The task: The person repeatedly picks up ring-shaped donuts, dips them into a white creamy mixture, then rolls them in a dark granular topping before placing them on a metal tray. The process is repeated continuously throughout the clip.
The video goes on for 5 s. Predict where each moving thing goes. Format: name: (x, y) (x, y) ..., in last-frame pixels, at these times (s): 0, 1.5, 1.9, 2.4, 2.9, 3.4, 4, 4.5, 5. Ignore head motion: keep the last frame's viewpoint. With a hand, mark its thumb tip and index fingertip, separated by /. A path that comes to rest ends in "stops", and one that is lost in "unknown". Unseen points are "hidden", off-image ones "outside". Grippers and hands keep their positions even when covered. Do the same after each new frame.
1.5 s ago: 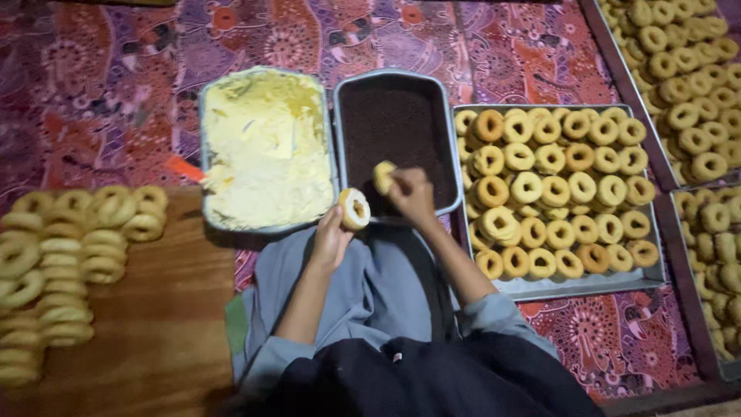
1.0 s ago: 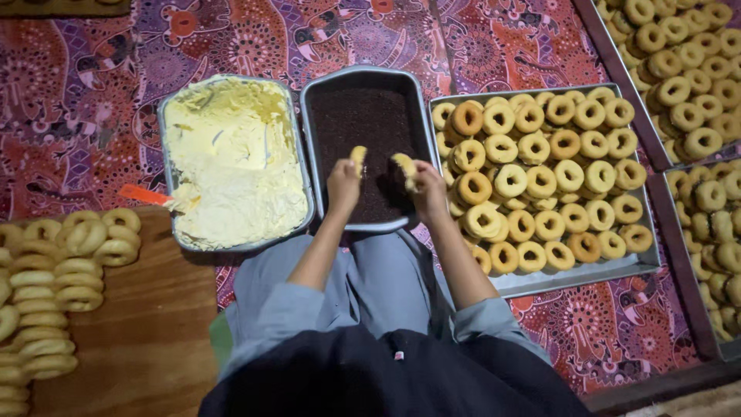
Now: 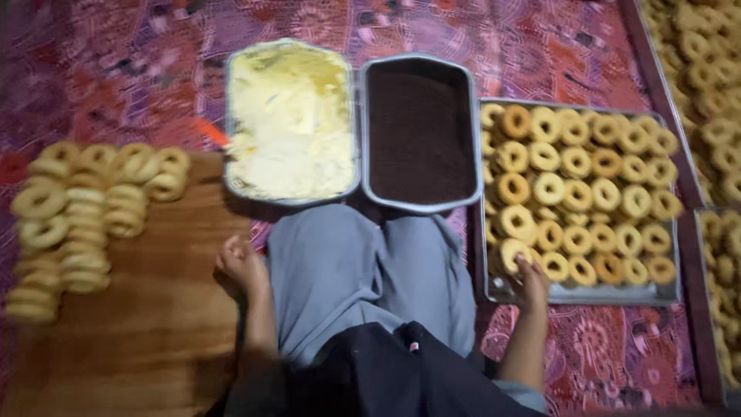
golden ring donut: hidden (250, 222) (254, 210) (284, 203) (399, 157) (411, 167) hidden hidden hidden
golden ring donut: (164, 186) (264, 165) (273, 164) (299, 198) (433, 174) (418, 154) (543, 227) stops
golden ring donut: (173, 161) (173, 161) (173, 161) (173, 161) (173, 161) (173, 161) (173, 161) (207, 192) (242, 224)
golden ring donut: hidden (143, 171) (143, 171) (143, 171) (143, 171) (143, 171) (143, 171) (165, 164) (214, 225)
left hand: (249, 234)/(239, 228) (222, 220)/(242, 211) (230, 210)/(246, 200) (270, 204)/(284, 189) (400, 161)/(398, 156) (401, 158)/(411, 152) (211, 231)/(194, 239) (164, 162)/(163, 186) (221, 218)/(198, 231)
right hand: (521, 256)/(521, 252) (264, 187)/(257, 178) (266, 193)/(261, 180) (316, 210)/(312, 199) (447, 176)/(445, 166) (437, 161)/(453, 147) (546, 217)/(547, 225) (554, 241)/(576, 238) (337, 233)/(333, 228)

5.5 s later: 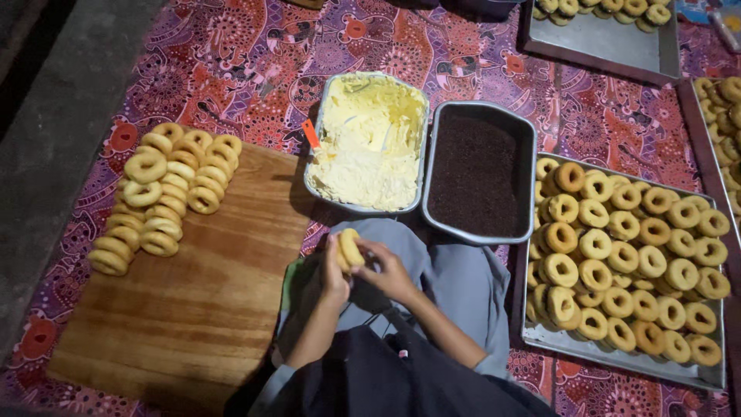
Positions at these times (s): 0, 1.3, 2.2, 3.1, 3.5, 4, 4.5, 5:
golden ring donut: (345, 255) (359, 216) (467, 196) hidden hidden hidden hidden hidden
golden ring donut: (352, 247) (391, 207) (502, 190) (606, 312) (599, 309) stops
golden ring donut: (208, 188) (208, 188) (208, 188) (208, 188) (246, 201) (289, 217) (330, 231) (317, 215)
golden ring donut: (204, 200) (204, 200) (204, 200) (204, 200) (218, 190) (322, 243) (341, 222) (326, 206)
left hand: (327, 238)/(343, 232) (343, 212)/(362, 204) (459, 188)/(470, 191) (309, 238)/(297, 234) (241, 189)/(206, 185) (307, 246)/(303, 240) (316, 221)/(323, 213) (297, 208)/(315, 200)
right hand: (361, 261)/(362, 240) (393, 229)/(387, 218) (503, 207)/(511, 193) (614, 307)/(615, 307) (616, 315)/(635, 324) (412, 239)/(410, 228) (344, 245)/(347, 225) (335, 208)/(332, 194)

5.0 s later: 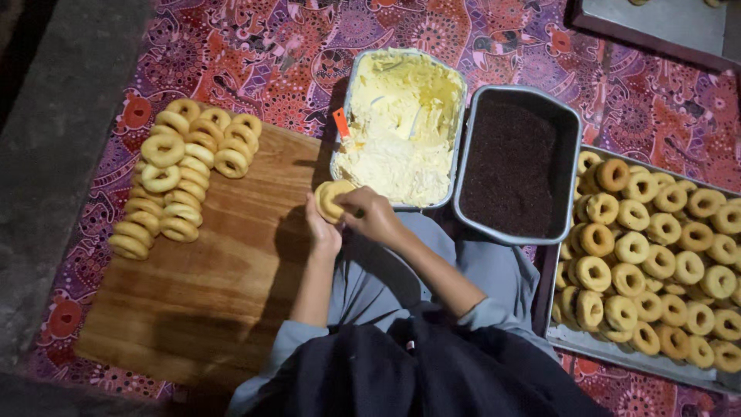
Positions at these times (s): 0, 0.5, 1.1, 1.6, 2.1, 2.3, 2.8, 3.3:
golden ring donut: (328, 203) (337, 203) (367, 204) (463, 192) (485, 183) (487, 191) hidden hidden
golden ring donut: (339, 198) (351, 177) (397, 213) (521, 200) (547, 197) (528, 185) (645, 251) (653, 287)
left hand: (307, 197)/(326, 188) (316, 198)/(329, 185) (355, 203)/(374, 190) (465, 193)/(465, 190) (481, 180)/(486, 183) (487, 187)/(499, 183) (482, 194)/(483, 181) (312, 233)/(317, 231)
right hand: (349, 203)/(346, 188) (357, 196)/(352, 182) (409, 226)/(405, 210) (510, 207)/(512, 197) (543, 208)/(545, 196) (533, 203)/(539, 191) (644, 269)/(651, 263) (660, 288)/(660, 288)

